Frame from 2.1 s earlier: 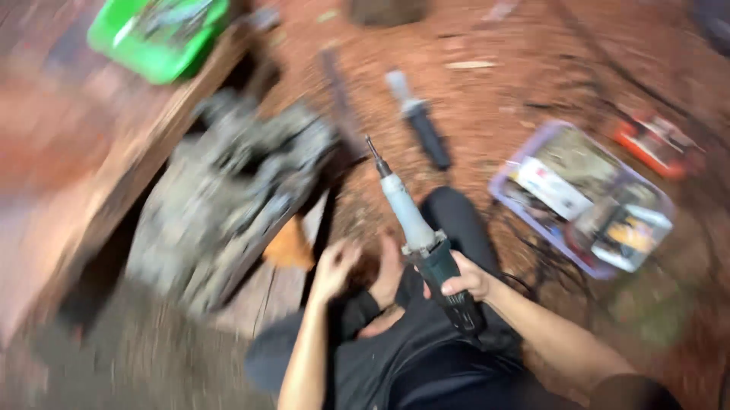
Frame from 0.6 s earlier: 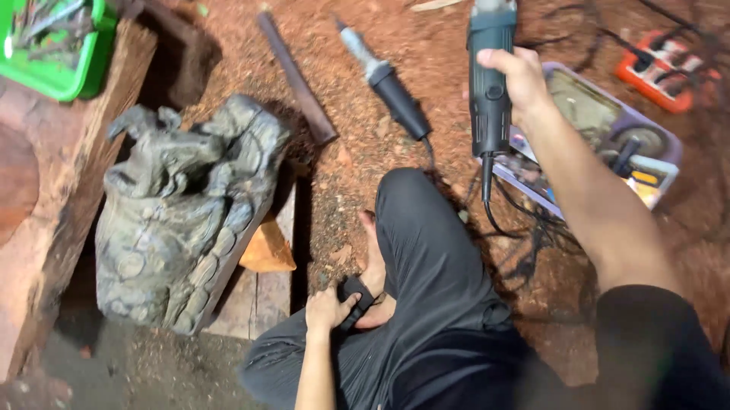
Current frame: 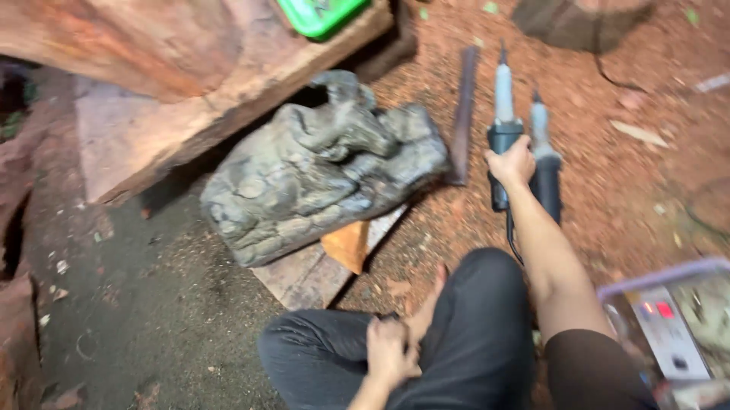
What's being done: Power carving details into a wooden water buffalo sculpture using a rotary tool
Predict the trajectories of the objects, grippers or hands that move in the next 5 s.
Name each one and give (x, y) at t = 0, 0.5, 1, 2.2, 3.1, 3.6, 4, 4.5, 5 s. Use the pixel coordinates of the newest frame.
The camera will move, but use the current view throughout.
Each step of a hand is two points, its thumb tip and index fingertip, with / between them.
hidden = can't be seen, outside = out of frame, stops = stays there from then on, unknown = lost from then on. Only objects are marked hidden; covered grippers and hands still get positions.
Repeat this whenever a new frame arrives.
black and silver die grinder: (545, 163) (545, 163) (545, 163) (545, 163) (567, 175) (569, 253) (400, 371) (369, 360) (378, 362)
dark brown wooden stick: (464, 114) (481, 100) (479, 132) (237, 19) (245, 78) hidden hidden hidden hidden
left hand: (415, 347)/(406, 337) (423, 347)/(417, 339) (418, 337)/(418, 332) (274, 70)/(267, 67) (267, 233)/(267, 249) (344, 309)/(358, 313) (377, 301)/(395, 278) (350, 279)/(357, 273) (357, 279)/(360, 274)
right hand: (487, 151)/(519, 144) (464, 166)/(482, 139) (485, 175)/(494, 156) (501, 292)/(504, 276) (559, 201)/(572, 201) (600, 301)/(569, 286) (453, 405)/(437, 380) outside/(446, 379) outside/(449, 355)

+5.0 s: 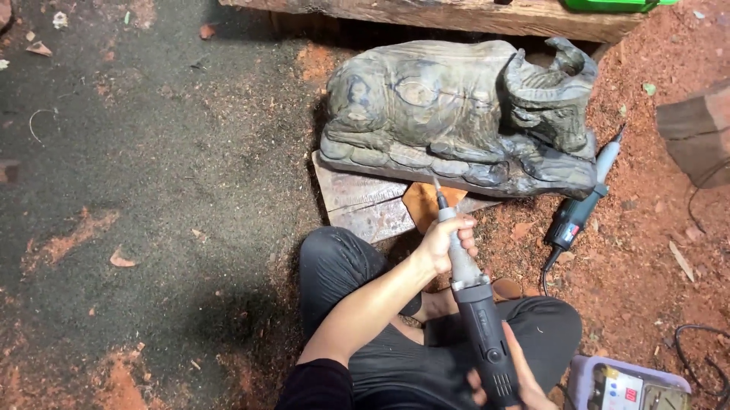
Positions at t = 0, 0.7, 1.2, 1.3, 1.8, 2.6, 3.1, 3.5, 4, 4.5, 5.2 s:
black and silver die grinder: (473, 298) (471, 275) (471, 272) (471, 272) (475, 274) (481, 273) (485, 280) (492, 244) (478, 209) (482, 209) (486, 211)
left hand: (470, 222)/(471, 220) (465, 207)/(469, 210) (462, 207)/(468, 208) (462, 207)/(465, 210) (466, 207)/(471, 206) (470, 205)/(474, 205) (478, 214)/(483, 212) (453, 187)/(467, 180) (439, 169)/(445, 175) (442, 168)/(449, 174) (447, 168)/(459, 167)
right hand: (527, 373)/(502, 323) (502, 358)/(511, 315) (502, 357)/(510, 314) (503, 356)/(509, 312) (508, 357)/(514, 311) (520, 353)/(525, 307) (521, 366)/(529, 319) (568, 324)/(563, 270) (564, 270)/(543, 219) (574, 272)/(556, 218) (576, 275)/(561, 223)

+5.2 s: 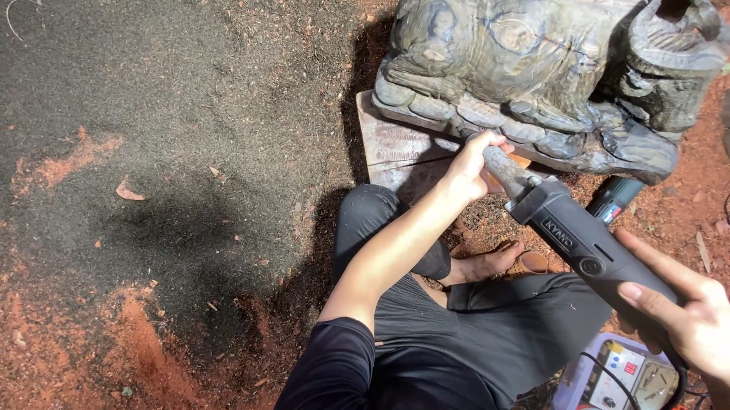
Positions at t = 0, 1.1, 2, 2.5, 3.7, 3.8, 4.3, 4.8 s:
black and silver die grinder: (543, 204) (510, 234) (503, 233) (502, 232) (510, 253) (512, 254) (552, 265) (569, 224)
left hand: (496, 138)/(505, 138) (497, 159)/(500, 156) (488, 162)/(490, 160) (487, 164)/(489, 162) (535, 179)/(531, 177) (535, 179)/(532, 178) (565, 186)/(576, 189) (544, 150)/(542, 142)
right hand: (626, 293)/(623, 233) (546, 317)/(556, 270) (537, 304)/(542, 262) (537, 302)/(542, 261) (513, 348)/(526, 289) (517, 349)/(529, 290) (570, 353)/(586, 306) (625, 304)/(628, 261)

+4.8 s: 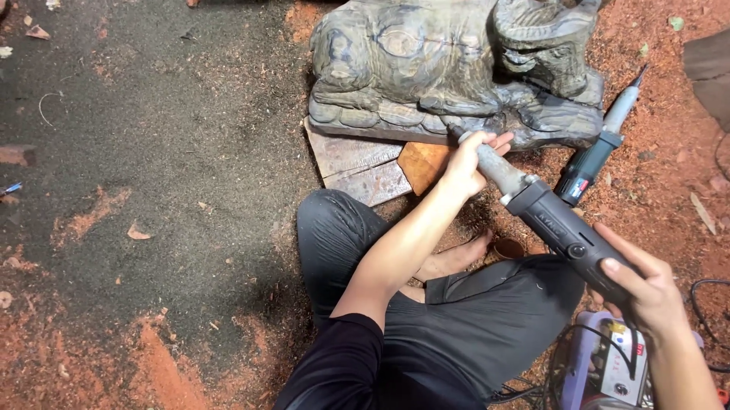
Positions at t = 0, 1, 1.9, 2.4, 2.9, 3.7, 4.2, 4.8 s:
black and silver die grinder: (533, 200) (556, 200) (558, 243) (461, 244) (451, 231) (449, 230) (444, 233) (442, 243)
left hand: (489, 138)/(492, 131) (505, 139)/(512, 131) (539, 165)/(546, 163) (488, 172)/(484, 168) (475, 162)/(475, 168) (477, 163)/(478, 168) (474, 166)/(474, 171) (470, 177)/(470, 176)
right hand: (604, 267)/(602, 225) (640, 261)/(631, 224) (612, 334)/(586, 283) (464, 314)/(474, 262) (452, 299)/(456, 254) (446, 296)/(449, 253) (439, 298)/(443, 255) (439, 308)/(448, 263)

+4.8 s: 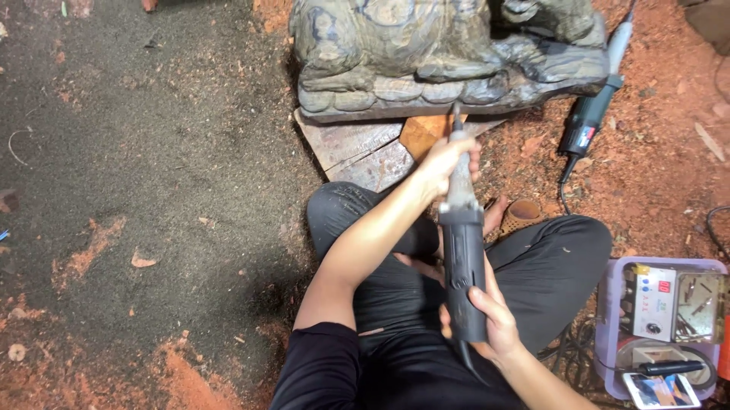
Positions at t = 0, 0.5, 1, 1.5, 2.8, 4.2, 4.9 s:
black and silver die grinder: (461, 222) (557, 188) (567, 165) (575, 166) (566, 167) (568, 171) (546, 174)
left hand: (478, 147)/(478, 146) (524, 106)/(520, 112) (515, 97)/(517, 95) (528, 97)/(526, 96) (517, 105)/(514, 105) (526, 101)/(523, 103) (509, 103)/(508, 102)
right hand: (471, 292)/(470, 242) (616, 254)/(615, 206) (642, 232)/(634, 182) (651, 228)/(638, 184) (645, 226)/(631, 181) (640, 233)/(621, 192) (617, 236)/(606, 188)

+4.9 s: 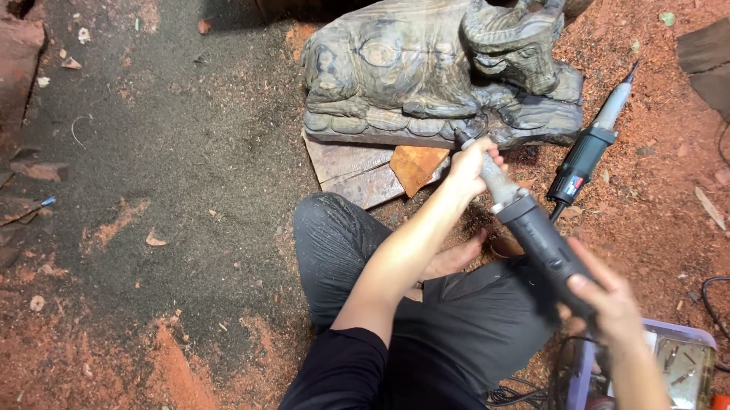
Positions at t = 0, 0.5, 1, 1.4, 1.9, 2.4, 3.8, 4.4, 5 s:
black and silver die grinder: (519, 213) (469, 228) (452, 231) (497, 257) (547, 202) (545, 201) (566, 201) stops
left hand: (493, 144)/(492, 144) (473, 154)/(476, 158) (469, 161)/(469, 163) (484, 178)/(482, 179) (493, 145)/(497, 140) (495, 147)/(499, 136) (517, 145)/(522, 139) (520, 144)/(523, 138) (523, 142)/(526, 137)
right hand: (573, 279)/(574, 233) (477, 317)/(502, 267) (443, 316)/(476, 271) (531, 345)/(546, 288) (621, 262)/(614, 224) (616, 260)/(612, 220) (645, 262)/(636, 226) stops

